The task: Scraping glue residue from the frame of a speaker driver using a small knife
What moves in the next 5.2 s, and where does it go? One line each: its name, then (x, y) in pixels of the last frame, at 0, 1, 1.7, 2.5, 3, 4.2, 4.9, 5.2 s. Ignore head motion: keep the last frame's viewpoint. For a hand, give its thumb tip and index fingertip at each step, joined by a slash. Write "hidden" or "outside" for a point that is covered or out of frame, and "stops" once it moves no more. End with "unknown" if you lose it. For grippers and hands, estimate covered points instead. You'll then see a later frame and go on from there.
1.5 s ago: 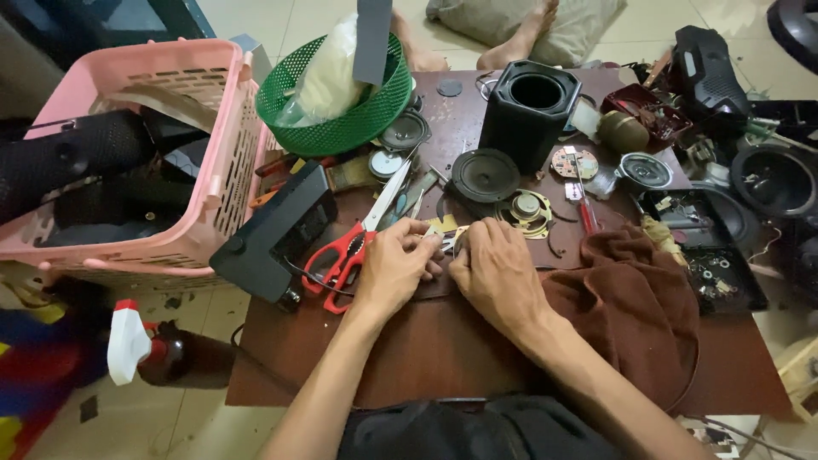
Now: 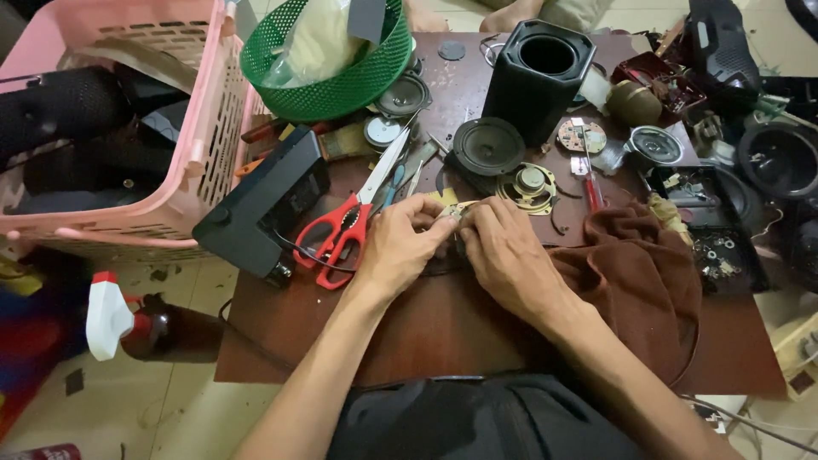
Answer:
razor blade: (451, 213) (447, 210) (446, 217) (445, 226) (445, 229) (441, 228) (441, 233) (441, 236)
left hand: (455, 221)/(448, 220) (450, 219)/(444, 216) (439, 217)/(443, 214) (445, 236)/(439, 242) (442, 241)/(441, 242) (439, 237)/(437, 238) (427, 234)/(419, 235) (430, 236)/(425, 234)
right hand: (464, 233)/(468, 231) (489, 228)/(483, 241) (456, 264)/(503, 195) (460, 272)/(479, 185) (462, 276)/(480, 189) (453, 268)/(485, 192) (459, 243)/(480, 188) (457, 238)/(451, 219)

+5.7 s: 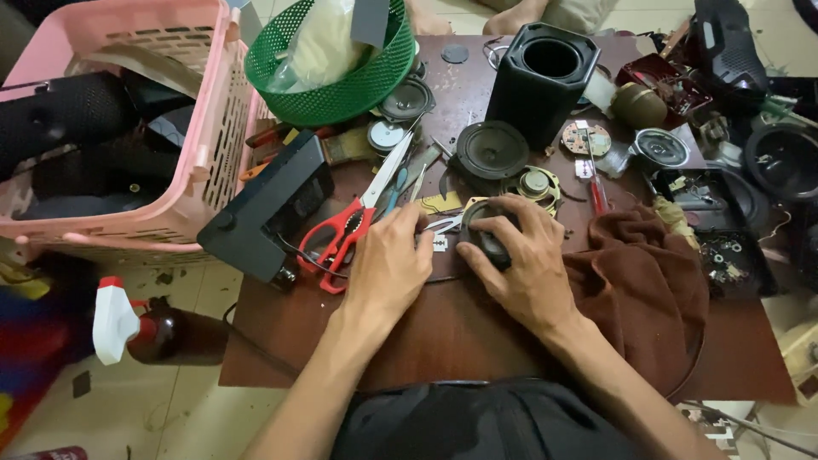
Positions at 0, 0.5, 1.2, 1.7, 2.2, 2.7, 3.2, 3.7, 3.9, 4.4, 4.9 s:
small metal knife with slotted handle: (444, 224) (448, 224) (448, 224) (441, 224) (450, 242) (450, 235) (450, 237) (450, 240) (452, 243) (446, 232) (448, 233)
left hand: (425, 235)/(426, 224) (430, 238)/(418, 230) (437, 246)/(429, 241) (423, 228)/(428, 222) (436, 251)/(448, 237) (440, 238)/(449, 234) (431, 251)/(438, 255) (441, 243)/(450, 244) (437, 239)/(445, 235) (441, 249)/(444, 223) (447, 252)/(447, 228)
right hand: (459, 246)/(471, 225) (459, 249)/(462, 223) (459, 248)/(512, 183) (456, 257)/(499, 188) (457, 258)/(495, 186) (454, 257)/(489, 188) (455, 259)/(486, 189) (457, 246)/(489, 195) (467, 235)/(501, 200) (474, 229)/(472, 222) (462, 239)/(464, 222)

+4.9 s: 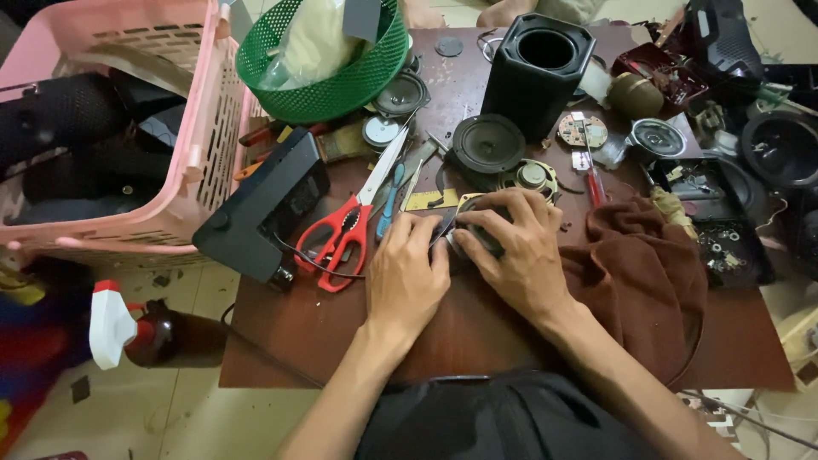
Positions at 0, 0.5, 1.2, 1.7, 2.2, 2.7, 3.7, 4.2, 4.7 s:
small metal knife with slotted handle: (442, 227) (441, 231) (432, 228) (419, 227) (426, 227) (407, 220) (415, 226) (406, 227) (413, 231)
left hand: (442, 246)/(441, 222) (442, 246)/(443, 224) (431, 243)/(436, 212) (430, 230)/(424, 209) (460, 225)/(456, 235) (407, 201)/(425, 215) (418, 206)/(430, 223) (407, 208)/(427, 222) (443, 222)/(439, 221)
right hand: (456, 233)/(458, 216) (450, 241)/(455, 217) (452, 238)/(465, 223) (452, 240)/(476, 187) (455, 237)/(467, 194) (453, 250)/(466, 204) (450, 258)/(467, 199) (448, 255)/(460, 203) (448, 254)/(457, 216)

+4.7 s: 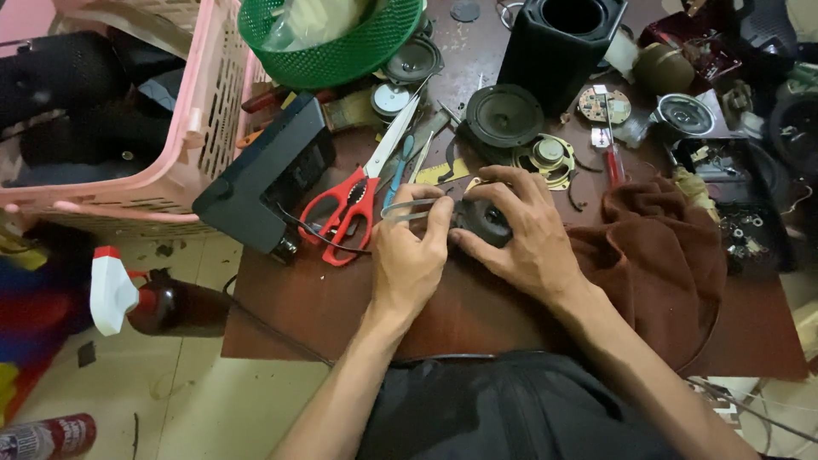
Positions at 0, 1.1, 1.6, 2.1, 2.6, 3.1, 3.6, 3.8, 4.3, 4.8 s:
right hand: (454, 234)/(466, 196) (456, 239)/(477, 181) (455, 238)/(477, 182) (456, 238)/(476, 183) (454, 238)/(476, 183) (452, 240)/(475, 184) (453, 236)/(476, 178) (453, 236)/(475, 178) (455, 233)/(476, 178) (456, 229)/(478, 169)

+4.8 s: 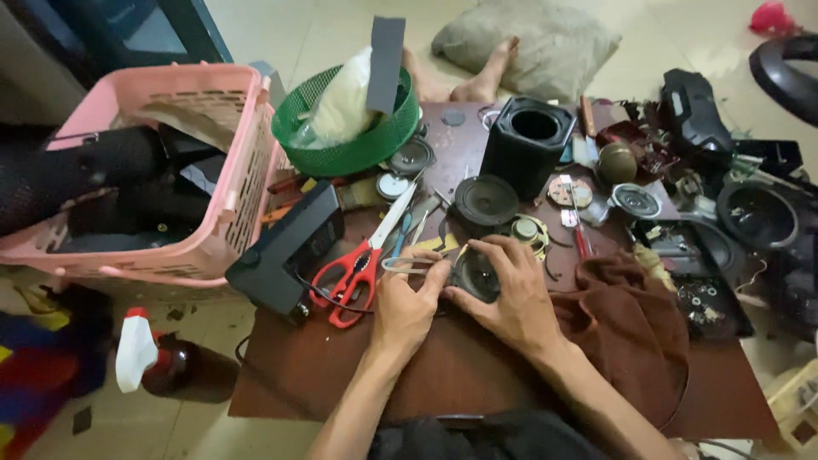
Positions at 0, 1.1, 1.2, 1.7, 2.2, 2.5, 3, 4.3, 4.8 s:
small metal knife with slotted handle: (414, 266) (414, 264) (412, 258) (412, 266) (412, 264) (399, 253) (420, 243) (427, 238) (427, 239)
right hand: (449, 295)/(468, 243) (455, 287)/(463, 257) (454, 287)/(462, 257) (450, 288)/(459, 257) (448, 289)/(457, 257) (450, 281)/(455, 251) (448, 282)/(452, 277) (561, 171)/(591, 188) (561, 182)/(592, 198)

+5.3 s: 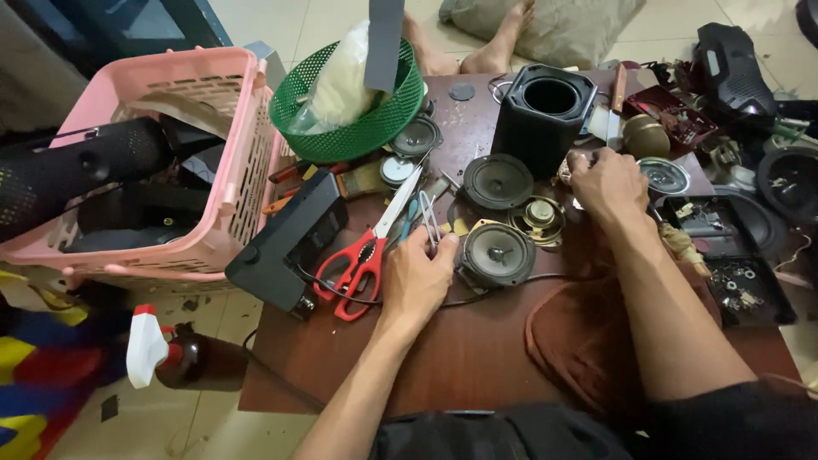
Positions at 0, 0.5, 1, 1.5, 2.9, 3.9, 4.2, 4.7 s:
small metal knife with slotted handle: (429, 221) (429, 219) (446, 230) stops
wooden-handled knife: (616, 109) (613, 120) (612, 174) (545, 158) (356, 253) (373, 288) (361, 287) (371, 292)
left hand: (452, 240)/(452, 246) (450, 240)/(449, 245) (451, 242)/(437, 224) (479, 251)/(482, 239) (446, 252)/(449, 241) (448, 258)/(455, 257) stops
right hand: (577, 161)/(595, 166) (606, 153)/(613, 140) (648, 226)/(655, 216) (555, 273)/(573, 249) (470, 283)/(487, 214) (461, 273)/(491, 215) stops

